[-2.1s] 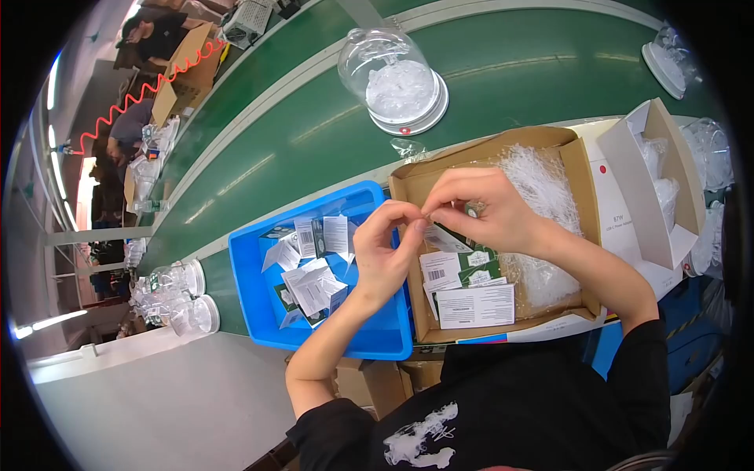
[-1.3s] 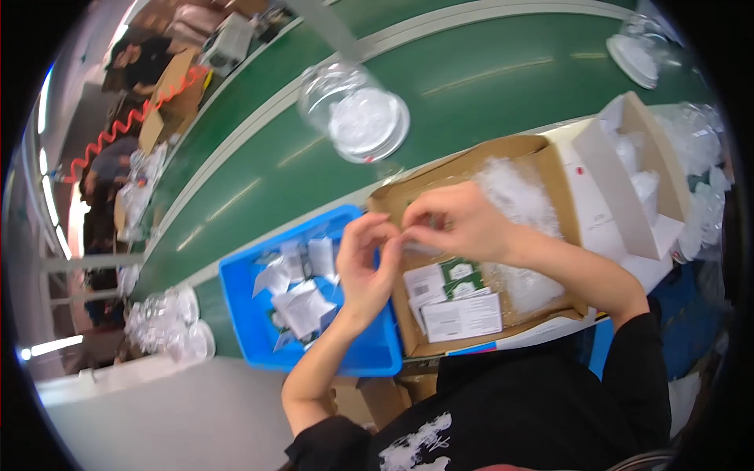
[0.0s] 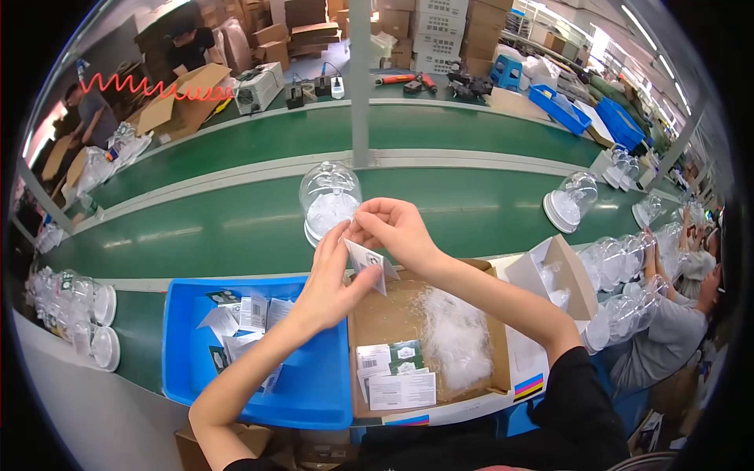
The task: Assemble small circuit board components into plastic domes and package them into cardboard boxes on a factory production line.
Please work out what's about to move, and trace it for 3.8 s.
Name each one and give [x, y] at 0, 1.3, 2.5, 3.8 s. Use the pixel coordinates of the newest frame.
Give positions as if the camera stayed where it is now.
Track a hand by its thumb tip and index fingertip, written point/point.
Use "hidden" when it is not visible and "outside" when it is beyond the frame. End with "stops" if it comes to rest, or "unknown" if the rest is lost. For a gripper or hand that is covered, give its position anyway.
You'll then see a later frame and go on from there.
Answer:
clear plastic dome with white base: [330, 203] [330, 203] [330, 203] [298, 122]
green and white folded tag: [368, 264] [301, 195] hidden hidden
left hand: [377, 275]/[354, 229] [300, 176]/[298, 172] [294, 187]/[296, 180] [290, 108]/[286, 94]
right hand: [360, 213]/[354, 217] [318, 168]/[320, 169] [294, 182]/[302, 185] [364, 252]/[373, 210]

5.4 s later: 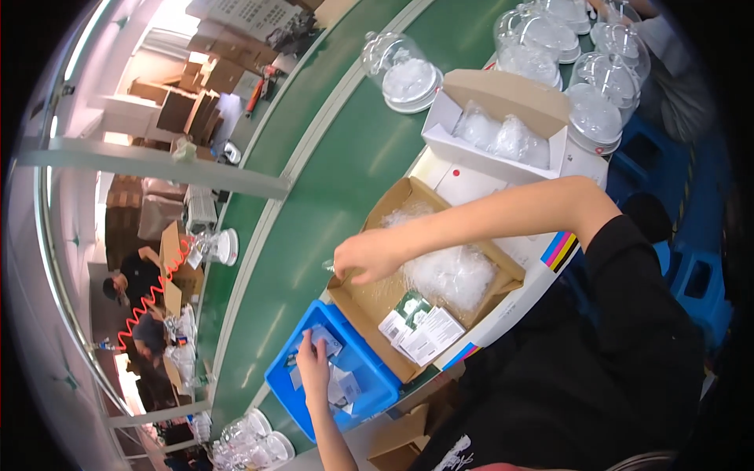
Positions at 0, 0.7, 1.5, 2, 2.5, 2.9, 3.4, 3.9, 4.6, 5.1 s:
green and white folded tag: [322, 343] [299, 360] [365, 283] [376, 304] [376, 304] [377, 311] [373, 254] [351, 209] [335, 193] [325, 182]
left hand: [317, 344]/[312, 331] [304, 361]/[302, 358] [372, 288]/[354, 266] [387, 308]/[372, 274] [378, 297]/[372, 280] [377, 306]/[369, 290] [368, 252]/[360, 228] [352, 218]/[343, 200] [331, 182]/[329, 154] [324, 184]/[320, 164]
right hand: [352, 277]/[345, 273] [374, 287]/[358, 282] [395, 293]/[364, 263] [384, 294]/[382, 292] [385, 281]/[386, 281] [391, 272]/[395, 264] [378, 205]/[375, 203] [374, 177]/[378, 176] [347, 154]/[342, 158] [346, 164]/[344, 169]

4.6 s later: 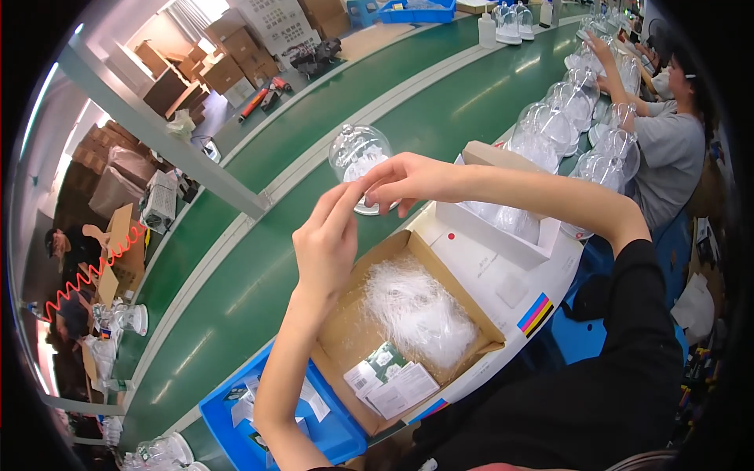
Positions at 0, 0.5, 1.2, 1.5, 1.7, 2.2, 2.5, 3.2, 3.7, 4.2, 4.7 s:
clear plastic dome with white base: [360, 159] [360, 159] [360, 159] [360, 159] [360, 159] [360, 159] [360, 159] [360, 159] [360, 159] [360, 159] [203, 261]
green and white folded tag: [352, 226] [343, 212] [350, 225] [351, 226] [343, 225] [316, 178] [312, 184] [294, 198] [284, 198] [274, 198] hidden
left hand: [349, 213]/[362, 184] [340, 213]/[344, 190] [340, 226]/[344, 203] [343, 230]/[348, 211] [338, 224]/[341, 205] [306, 160]/[307, 152] [302, 163]/[304, 159] [295, 181]/[288, 169] [308, 176]/[304, 168] [283, 189]/[281, 185] [179, 213]/[172, 216]
right hand: [372, 190]/[359, 192] [369, 200]/[360, 204] [362, 199]/[365, 206] [361, 200]/[363, 206] [352, 194]/[354, 197] [323, 150]/[328, 145] [319, 155]/[323, 154] [307, 168]/[318, 166] [306, 171]/[315, 174] [307, 168]/[313, 174] [380, 215]/[358, 177]

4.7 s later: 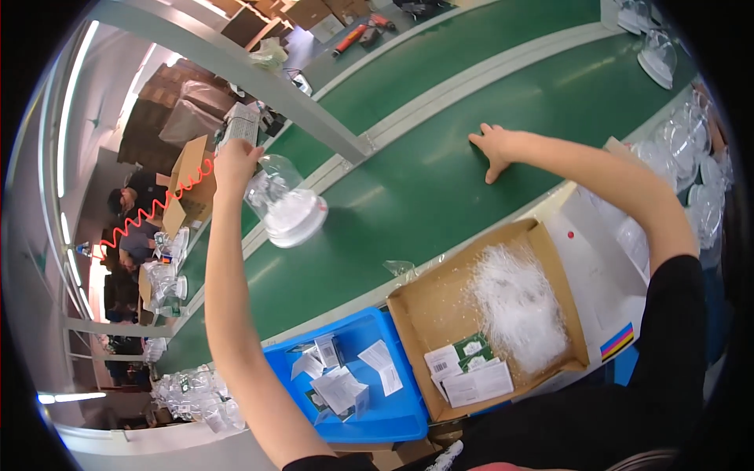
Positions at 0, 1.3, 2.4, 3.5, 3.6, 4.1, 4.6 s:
clear plastic dome with white base: [284, 203] [233, 255] stops
green and white folded tag: hidden hidden [459, 346] [408, 306] [408, 300] [415, 313] [418, 318]
left hand: [261, 151]/[252, 153] [353, 230]/[353, 209] [480, 384]/[470, 362] [386, 313]/[395, 292] [384, 313]/[393, 289] [404, 314]/[398, 302] [409, 317]/[401, 299]
right hand: [492, 184]/[472, 136] [469, 195]/[453, 147] [507, 295]/[507, 281] [417, 262]/[409, 255] [409, 267]/[402, 265] [423, 292]/[417, 288] [430, 292]/[425, 287]

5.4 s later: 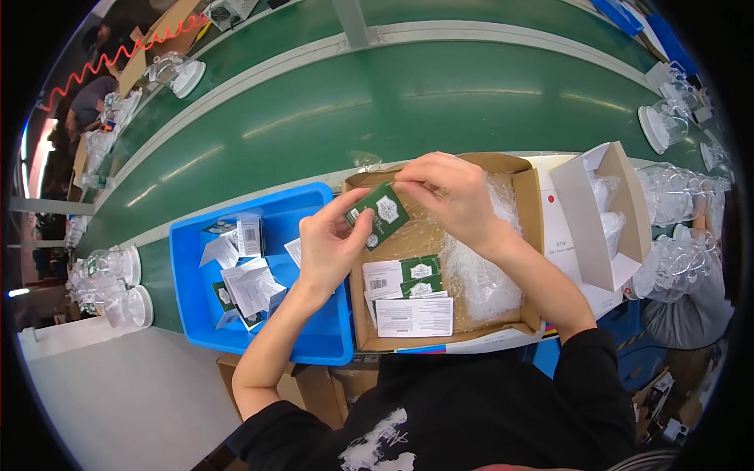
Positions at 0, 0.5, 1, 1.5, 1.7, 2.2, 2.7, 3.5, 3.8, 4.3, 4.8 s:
green and white folded tag: [379, 214] [370, 226] hidden hidden hidden hidden [384, 214] [386, 217] [393, 223] [399, 236] [416, 256]
left hand: [372, 210]/[369, 189] [354, 225]/[351, 197] [345, 210]/[346, 190] [350, 215]/[348, 192] [353, 212]/[352, 189] [359, 213]/[358, 189] [367, 208]/[367, 184] [383, 220]/[380, 190] [384, 219]/[391, 187] [384, 216]/[394, 200] [389, 221]/[386, 220]
right hand: [405, 185]/[405, 176] [382, 204]/[384, 200] [379, 197]/[382, 186] [373, 200]/[379, 188] [372, 196]/[378, 184] [375, 198]/[380, 190] [388, 183]/[394, 179] [401, 188]/[391, 178] [412, 191]/[402, 185] [398, 212]/[393, 203] [402, 222]/[397, 214]

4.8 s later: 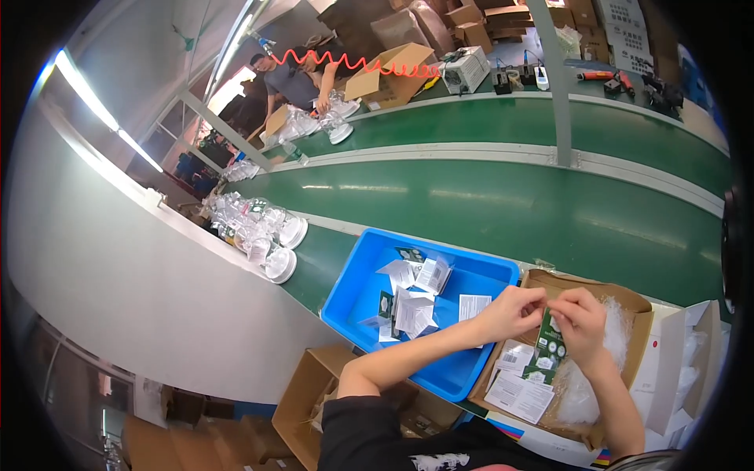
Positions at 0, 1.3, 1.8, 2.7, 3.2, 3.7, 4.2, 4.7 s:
green and white folded tag: [549, 343] [530, 322] [539, 313] [540, 321] stops
left hand: [542, 310]/[540, 309] [528, 293]/[531, 294] [533, 295]/[541, 286] [535, 306]/[535, 301] stops
right hand: [552, 313]/[553, 305] [545, 310]/[542, 306] [550, 298]/[547, 299] [546, 308]/[549, 306] stops

